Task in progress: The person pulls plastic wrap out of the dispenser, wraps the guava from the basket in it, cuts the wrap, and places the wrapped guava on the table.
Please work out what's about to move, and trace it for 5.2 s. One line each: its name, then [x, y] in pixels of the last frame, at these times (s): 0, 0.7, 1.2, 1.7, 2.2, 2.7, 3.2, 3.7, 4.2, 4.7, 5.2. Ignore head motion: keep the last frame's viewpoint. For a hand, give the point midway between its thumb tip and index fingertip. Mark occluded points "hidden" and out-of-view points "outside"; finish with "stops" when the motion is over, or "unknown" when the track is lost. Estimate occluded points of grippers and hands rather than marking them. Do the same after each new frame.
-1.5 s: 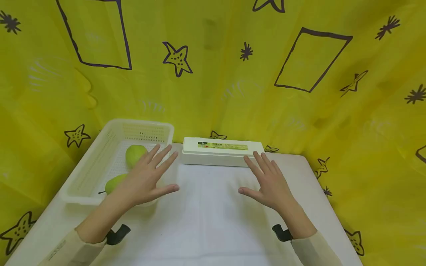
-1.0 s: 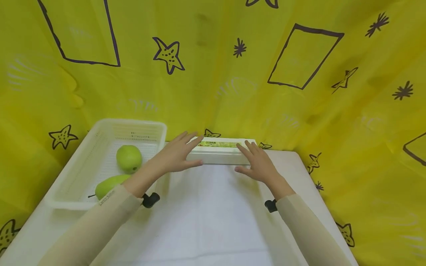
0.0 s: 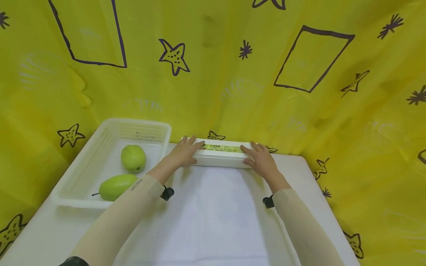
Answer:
left hand: [203, 151] [201, 148] [202, 145] [201, 135] [203, 132] [206, 131] [207, 134] [207, 141] [207, 147] [209, 157] [209, 157]
right hand: [246, 154] [247, 156] [250, 152] [252, 144] [253, 144] [254, 141] [253, 139] [248, 139] [246, 139] [246, 152] [250, 155]

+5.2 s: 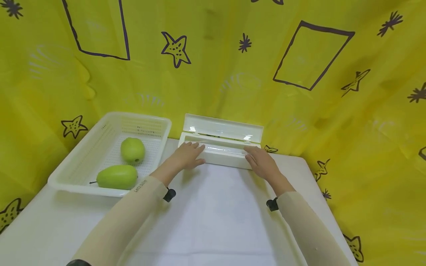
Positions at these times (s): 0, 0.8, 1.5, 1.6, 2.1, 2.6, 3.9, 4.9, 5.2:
clear plastic wrap sheet: [222, 149] [222, 149] [224, 148] [224, 148] [224, 148] [222, 145] [222, 143] [223, 135] [223, 134]
left hand: [208, 153] [205, 145] [205, 144] [205, 145] [203, 145] [202, 137] [197, 136] [199, 119] [198, 116]
right hand: [249, 153] [249, 153] [249, 145] [250, 144] [250, 141] [250, 144] [254, 142] [259, 133] [260, 131]

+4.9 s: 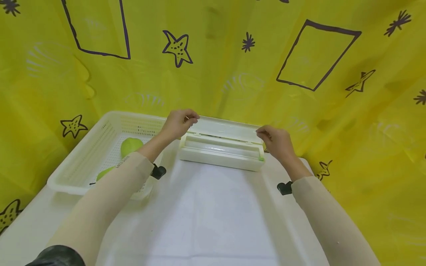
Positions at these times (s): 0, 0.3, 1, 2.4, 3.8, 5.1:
clear plastic wrap sheet: [225, 136] [225, 135] [225, 134] [227, 130] [229, 125] [228, 120]
left hand: [201, 119] [200, 117] [199, 113] [197, 108] [194, 101] [191, 94]
right hand: [261, 134] [263, 132] [264, 129] [274, 125] [280, 117] [287, 111]

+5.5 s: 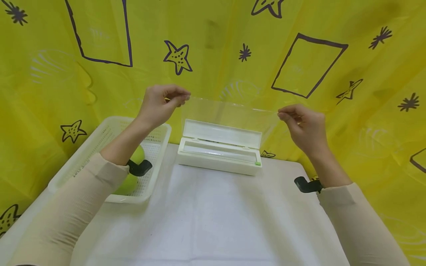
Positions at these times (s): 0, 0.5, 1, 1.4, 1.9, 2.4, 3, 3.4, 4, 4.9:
clear plastic wrap sheet: [228, 123] [227, 121] [228, 120] [229, 122] [222, 136] [216, 160] [216, 183] [216, 194] [212, 202] [211, 201]
left hand: [191, 96] [189, 93] [188, 90] [187, 91] [175, 110] [164, 145] [160, 194] [163, 221] [164, 238] [169, 239]
right hand: [283, 113] [285, 109] [289, 107] [292, 112] [286, 140] [274, 186] [264, 228] [263, 242] [251, 252] [244, 252]

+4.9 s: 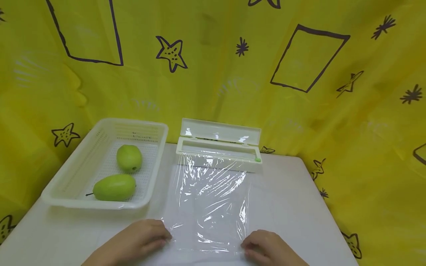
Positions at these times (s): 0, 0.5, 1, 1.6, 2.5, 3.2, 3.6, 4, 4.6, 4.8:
left hand: [170, 244] [170, 241] [200, 214] [204, 196] [200, 204] [177, 237] [168, 241] [170, 242] [162, 216] [144, 197]
right hand: [246, 252] [246, 251] [228, 206] [222, 192] [239, 227] [242, 243] [244, 247] [250, 252] [218, 214] [198, 205]

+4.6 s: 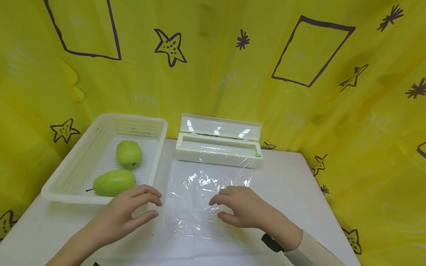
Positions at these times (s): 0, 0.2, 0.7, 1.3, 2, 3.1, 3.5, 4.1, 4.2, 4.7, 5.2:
elongated green guava with stem: [114, 183] [114, 183] [114, 183] [117, 182] [115, 173] [146, 166] [164, 172] [184, 175] [185, 175] [195, 177] [204, 187]
left hand: [161, 213] [143, 194] [117, 176] [121, 179] [116, 168] [145, 159] [167, 158] [183, 169] [185, 168] [195, 174] [205, 190]
right hand: [218, 211] [197, 201] [157, 181] [135, 181] [126, 170] [163, 157] [178, 157] [192, 164] [196, 165] [204, 179] [211, 190]

